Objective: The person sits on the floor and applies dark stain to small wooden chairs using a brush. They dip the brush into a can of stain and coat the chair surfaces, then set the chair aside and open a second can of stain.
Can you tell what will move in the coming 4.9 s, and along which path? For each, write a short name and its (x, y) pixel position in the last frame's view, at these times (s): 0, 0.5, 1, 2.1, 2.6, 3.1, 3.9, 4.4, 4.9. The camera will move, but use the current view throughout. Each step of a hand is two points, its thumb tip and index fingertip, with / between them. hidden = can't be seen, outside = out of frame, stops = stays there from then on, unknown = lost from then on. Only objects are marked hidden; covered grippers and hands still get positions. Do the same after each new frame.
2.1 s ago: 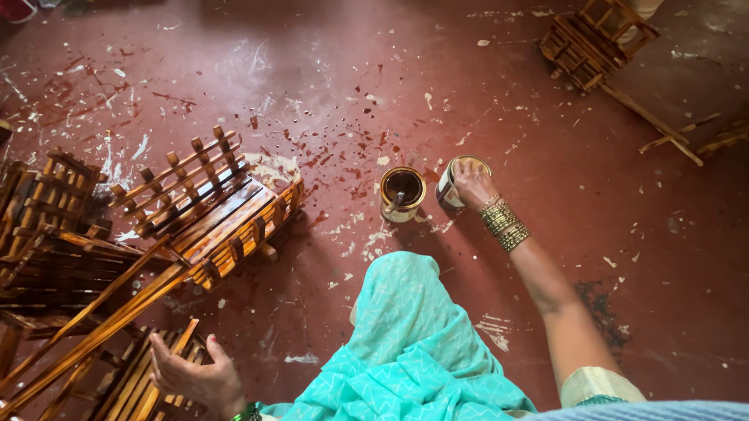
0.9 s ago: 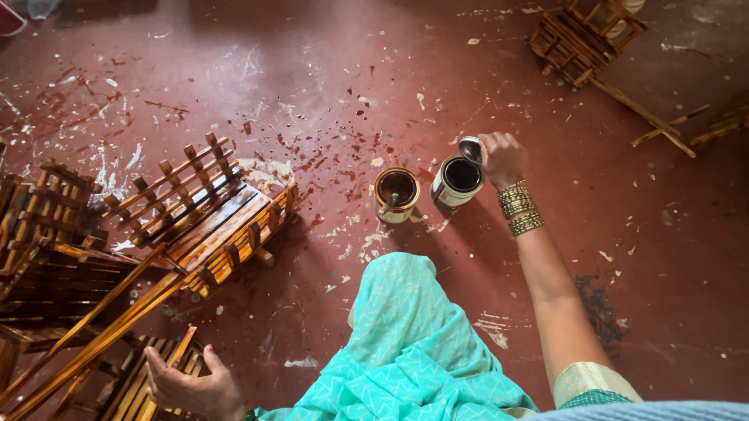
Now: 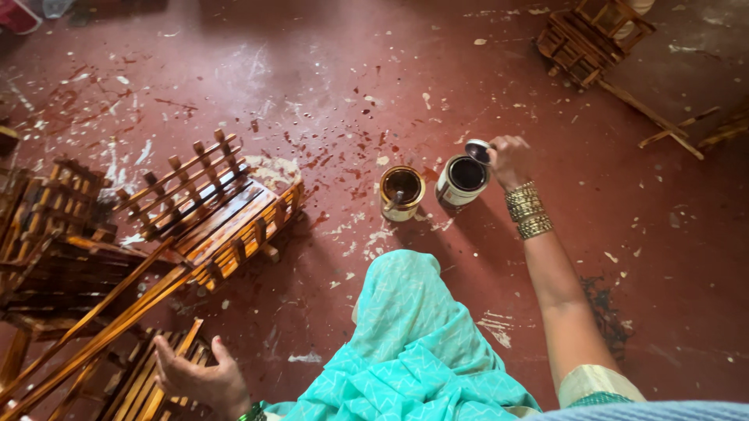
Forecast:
round metal can lid: (477, 151) (480, 145) (477, 149) (482, 155) (482, 151) (498, 149) (506, 158) (510, 192) (506, 202)
left hand: (216, 338)/(157, 341) (221, 336)/(161, 342) (221, 342)/(172, 349) (262, 334)/(229, 326) (263, 332)/(234, 321) (262, 331)/(233, 319) (264, 329)/(236, 318) (267, 329)/(242, 316) (270, 327)/(243, 313)
right hand: (487, 150)/(492, 148) (493, 152)/(500, 150) (492, 156)/(495, 155) (497, 165)/(500, 163) (497, 162)/(501, 162) (511, 157)/(512, 159) (518, 167)/(519, 169) (521, 195)/(522, 198) (523, 195)/(525, 190)

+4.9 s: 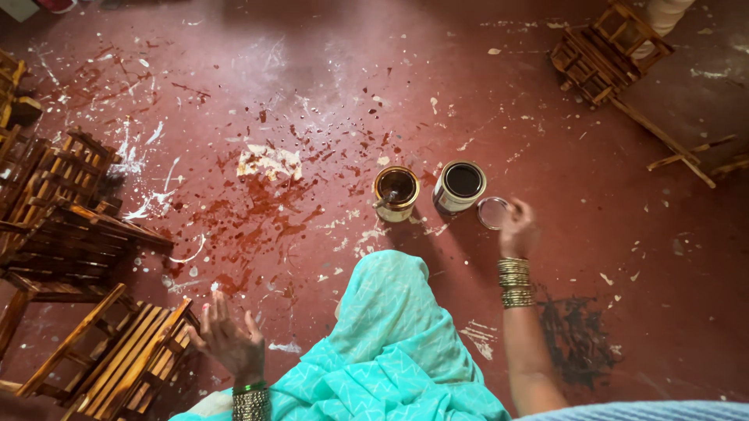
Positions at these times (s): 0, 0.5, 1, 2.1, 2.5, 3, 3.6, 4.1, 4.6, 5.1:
long paintbrush: (385, 200) (385, 204) (433, 167) (470, 181) (468, 183) (471, 185) (505, 182) (474, 180) stops
left hand: (247, 312)/(220, 295) (242, 312)/(212, 297) (240, 312)/(206, 299) (233, 315)/(193, 304) stops
right hand: (512, 208)/(515, 203) (388, 218)/(387, 191) (439, 159)/(440, 155) (496, 198)/(496, 186) (493, 198)/(493, 186) (495, 201)/(500, 185) (520, 185)/(511, 178) (467, 180)/(468, 173) (466, 175)/(467, 170) (472, 174)/(475, 171)

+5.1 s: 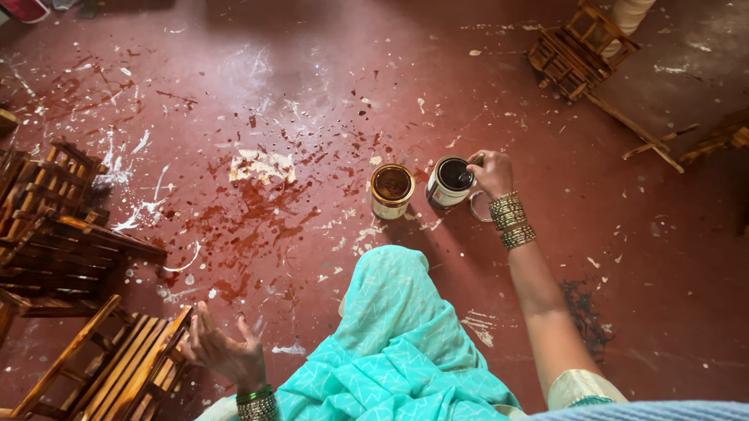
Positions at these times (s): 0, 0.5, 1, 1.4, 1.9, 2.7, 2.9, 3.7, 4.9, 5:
long paintbrush: (472, 170) (474, 166) (496, 158) (498, 157) (469, 165) (474, 169) (476, 163) (469, 167) (486, 156) (486, 160)
right hand: (468, 164)/(470, 162) (471, 161)/(473, 159) (516, 147)/(518, 144) (517, 148)/(518, 142) (466, 165)/(467, 160) (472, 169)/(472, 164) (477, 161)/(476, 155) (467, 169)/(467, 163) (470, 167)/(475, 158) (468, 176)/(490, 155)

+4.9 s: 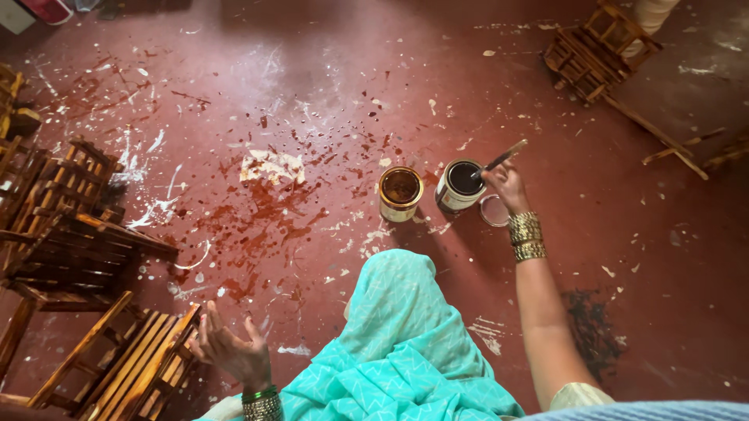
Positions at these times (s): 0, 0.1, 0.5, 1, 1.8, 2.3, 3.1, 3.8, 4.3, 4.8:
long paintbrush: (499, 160) (499, 164) (499, 164) (499, 164) (499, 164) (499, 164) (499, 164) (392, 168) (383, 175) (385, 181)
can of black stain: (460, 187) (460, 187) (460, 187) (460, 187) (458, 183) (424, 184) (376, 185) (374, 191) stops
can of brown stain: (399, 194) (399, 194) (400, 193) (415, 134) stops
left hand: (248, 316)/(212, 307) (248, 316)/(211, 306) (251, 314)/(215, 301) (251, 313)/(212, 300) (260, 308)/(224, 292) (261, 301)/(228, 286) (261, 296)/(222, 284) (251, 306)/(212, 297) (239, 318)/(191, 311) (239, 318)/(188, 314)
right hand: (482, 171)/(487, 162) (480, 180)/(503, 159) (412, 235)/(406, 226) (423, 213)/(419, 208) (466, 203)/(468, 172) (432, 201)/(431, 176) (385, 202)/(384, 176) (390, 175)/(392, 157) (378, 179)/(381, 173) (378, 182)/(379, 177)

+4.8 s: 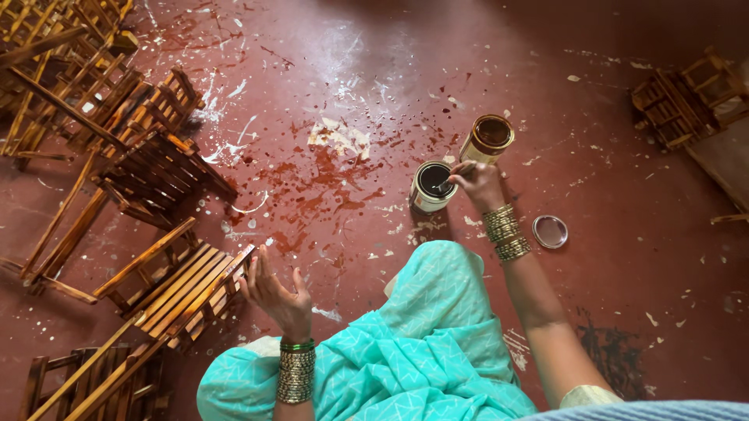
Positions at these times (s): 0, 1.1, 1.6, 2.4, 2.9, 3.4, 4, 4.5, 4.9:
long paintbrush: (456, 177) (475, 159) (484, 156) (453, 175) stops
left hand: (298, 268)/(261, 250) (315, 295)/(266, 283) (341, 279)/(294, 259) (309, 257)/(268, 239) stops
right hand: (449, 176)/(451, 172) (476, 153)/(486, 151) (499, 138)/(506, 144) (444, 174)/(450, 170) (448, 167)/(453, 165) (444, 170)/(450, 167) (446, 172)/(452, 169) (445, 175)/(449, 173) (449, 170)/(456, 168)

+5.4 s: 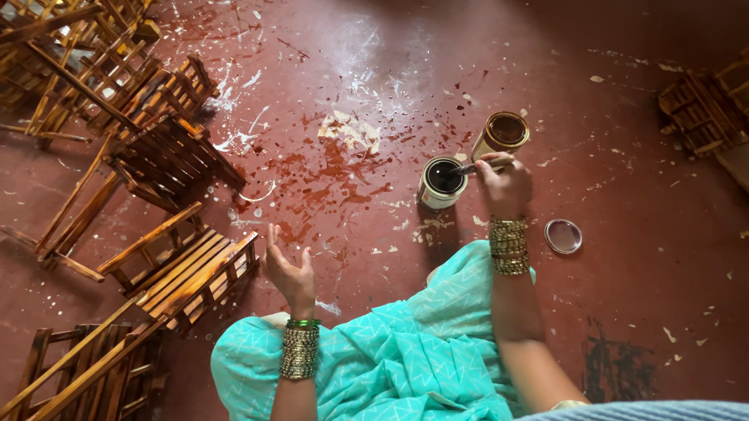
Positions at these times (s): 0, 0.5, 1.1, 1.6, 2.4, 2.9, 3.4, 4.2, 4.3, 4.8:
long paintbrush: (477, 167) (490, 167) (470, 167) (459, 176) (460, 172) (462, 175) (465, 176) (478, 165) stops
right hand: (479, 161)/(482, 159) (496, 161)/(502, 155) (460, 165)/(463, 159) (452, 175)/(456, 171) (451, 169)/(455, 165) (454, 172)/(458, 169) (457, 172)/(463, 170) (486, 160)/(492, 154) (484, 160)/(490, 155) (482, 159)/(485, 156)

